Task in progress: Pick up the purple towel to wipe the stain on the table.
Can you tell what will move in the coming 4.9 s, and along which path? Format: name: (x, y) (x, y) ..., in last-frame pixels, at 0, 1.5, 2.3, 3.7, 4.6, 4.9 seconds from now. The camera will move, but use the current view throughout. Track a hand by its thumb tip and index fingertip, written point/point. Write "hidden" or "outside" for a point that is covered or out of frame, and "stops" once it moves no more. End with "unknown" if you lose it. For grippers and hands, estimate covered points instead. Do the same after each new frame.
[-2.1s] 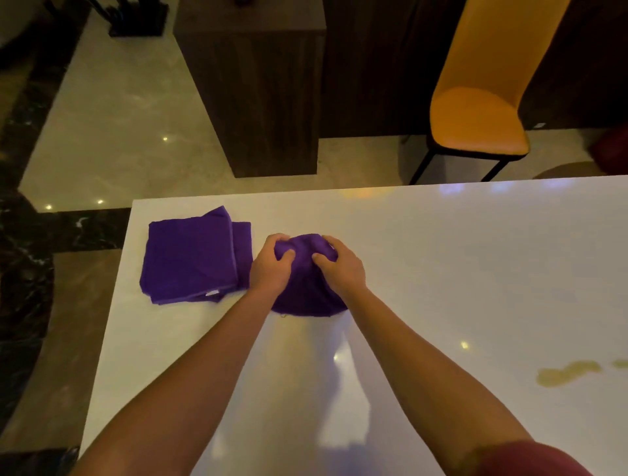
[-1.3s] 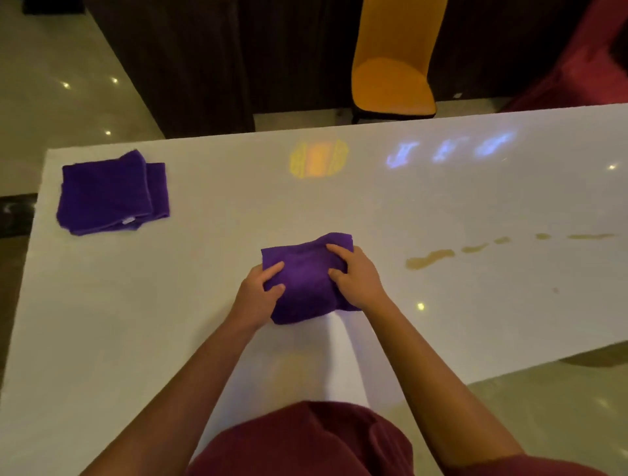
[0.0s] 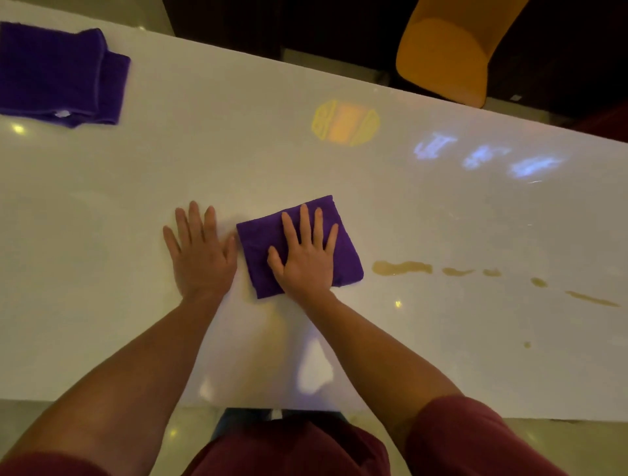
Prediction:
small folded purple towel: (299, 246) (382, 205) (396, 186) (458, 165) (567, 216) (603, 189)
left hand: (228, 234)/(205, 213) (314, 192)/(289, 180) (322, 195)/(304, 178) (417, 158)/(396, 144) (535, 166)/(502, 158) (530, 172)/(502, 162)
right hand: (272, 246)/(288, 217) (360, 206)/(366, 178) (379, 193)/(377, 165) (442, 163)/(447, 142) (551, 213)/(552, 190) (589, 182)/(596, 164)

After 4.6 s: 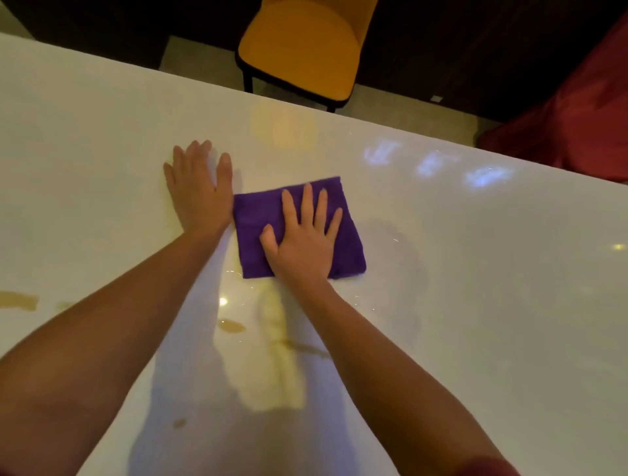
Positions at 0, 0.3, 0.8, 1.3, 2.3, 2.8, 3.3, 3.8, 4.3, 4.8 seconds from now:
small folded purple towel: (298, 231) (370, 196) (378, 286) (391, 198) (459, 224) (448, 359) (383, 242) (403, 341) (288, 328) (281, 347)
left hand: (221, 156)/(205, 146) (242, 167)/(215, 153) (243, 166)/(219, 143) (296, 179)/(285, 159) (373, 194)/(352, 172) (376, 195)/(351, 174) (239, 279)/(214, 248) (166, 378)/(126, 359) (164, 376)/(121, 357) (48, 418)/(0, 404)
right hand: (270, 226)/(290, 194) (348, 185)/(369, 162) (356, 272)/(384, 248) (367, 197)/(379, 168) (447, 217)/(462, 192) (433, 355)/(458, 323) (364, 239)/(376, 210) (375, 332)/(389, 294) (243, 335)/(256, 287) (243, 357)/(256, 305)

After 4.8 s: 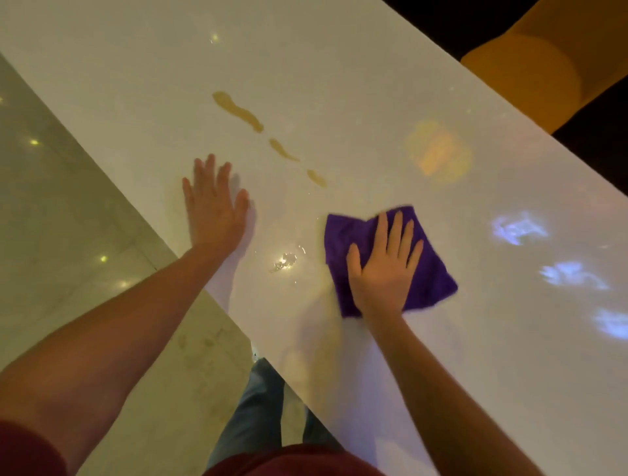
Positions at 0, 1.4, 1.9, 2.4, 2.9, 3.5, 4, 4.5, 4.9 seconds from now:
small folded purple towel: (386, 262) (382, 214) (301, 131) (258, 167) (259, 54) (215, 134) (295, 39) (195, 129) (260, 195)
left hand: (238, 190)/(221, 167) (183, 157)/(166, 139) (181, 154)/(166, 138) (120, 75)/(104, 58) (118, 70)/(103, 53) (103, 63)/(94, 50) (108, 63)/(95, 49) (100, 62)/(96, 52) (214, 91)/(216, 70)
right hand: (357, 247)/(387, 221) (352, 193)/(387, 178) (269, 116)/(299, 97) (227, 151)/(261, 135) (226, 31)/(261, 20) (188, 133)/(209, 109) (266, 14)/(301, 3) (158, 124)/(180, 100) (227, 189)/(247, 160)

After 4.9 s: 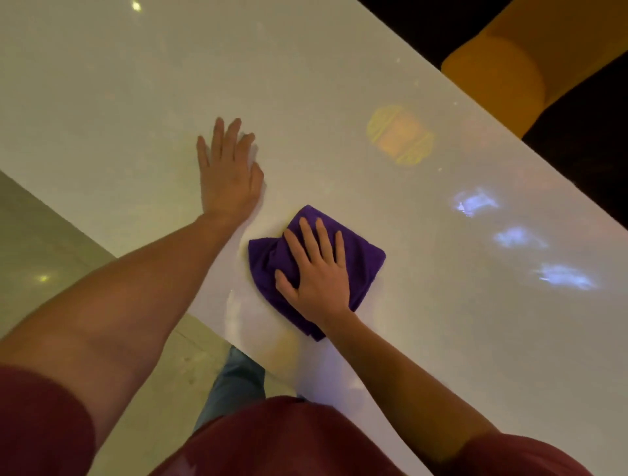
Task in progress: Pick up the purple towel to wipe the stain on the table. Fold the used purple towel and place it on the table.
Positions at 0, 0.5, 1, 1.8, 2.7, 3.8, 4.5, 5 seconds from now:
small folded purple towel: (314, 269) (447, 236) (494, 193) (466, 359) (234, 223) outside outside outside
left hand: (250, 162)/(246, 136) (312, 186)/(290, 160) (312, 184)/(291, 158) (310, 197)/(291, 173) (213, 179)/(227, 160) outside outside outside
right hand: (278, 267)/(292, 230) (419, 218)/(435, 195) (472, 171)/(492, 155) (431, 348)/(446, 324) (238, 163)/(261, 144) outside outside outside

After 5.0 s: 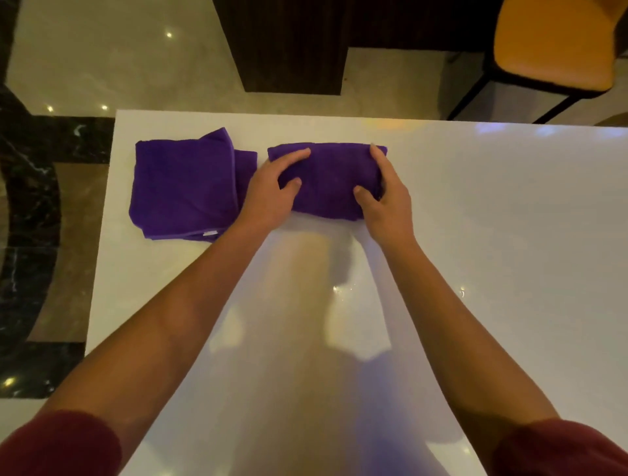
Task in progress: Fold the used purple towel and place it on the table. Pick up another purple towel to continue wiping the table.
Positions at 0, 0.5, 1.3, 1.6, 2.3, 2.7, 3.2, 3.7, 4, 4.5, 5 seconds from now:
thick folded purple towel with white tag: (191, 185) (191, 185) (195, 188) (202, 206) (266, 264) (411, 342) (526, 405) (584, 392) (564, 327) (562, 303) (424, 270)
left hand: (296, 184)/(305, 152) (323, 192)/(322, 161) (152, 168)/(118, 151) (177, 184)/(162, 155) (218, 223)/(214, 164) (406, 357)/(430, 336) (583, 472)/(549, 391) (611, 453)/(612, 389) (575, 373)/(545, 316) (442, 373)/(408, 363) (414, 396)/(375, 384)
right hand: (358, 186)/(373, 152) (337, 184)/(350, 156) (211, 166)/(243, 144) (208, 184)/(223, 147) (284, 247)/(287, 196) (487, 355)/(470, 324) outside/(610, 383) (614, 445)/outside (607, 368)/(617, 299) (571, 319)/(575, 277) (420, 306)/(410, 264)

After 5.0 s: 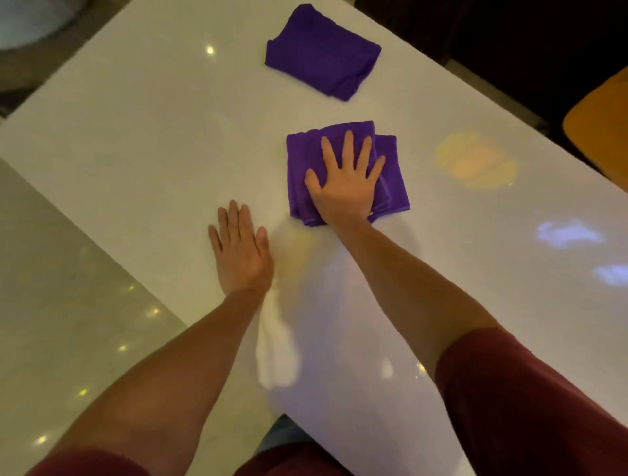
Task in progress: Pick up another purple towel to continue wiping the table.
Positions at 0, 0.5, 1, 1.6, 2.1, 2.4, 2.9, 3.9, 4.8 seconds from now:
thick folded purple towel with white tag: (345, 174) (389, 302) (315, 267) (451, 317) (378, 317) (459, 431) (412, 409) (603, 414) (526, 352)
left hand: (256, 228)/(239, 208) (259, 229)/(237, 212) (225, 228)/(217, 212) (303, 328)/(278, 313) (302, 328)/(270, 311) (313, 325)/(278, 313) (309, 339)/(287, 320) (544, 406)/(490, 376) (441, 402)/(395, 385)
right hand: (313, 172)/(332, 145) (357, 304)/(370, 269) (282, 279)/(292, 240) (418, 326)/(423, 287) (349, 331)/(352, 290) (435, 451)/(421, 405) (385, 431)/(382, 385) (578, 419)/(588, 378) (505, 357)/(515, 317)

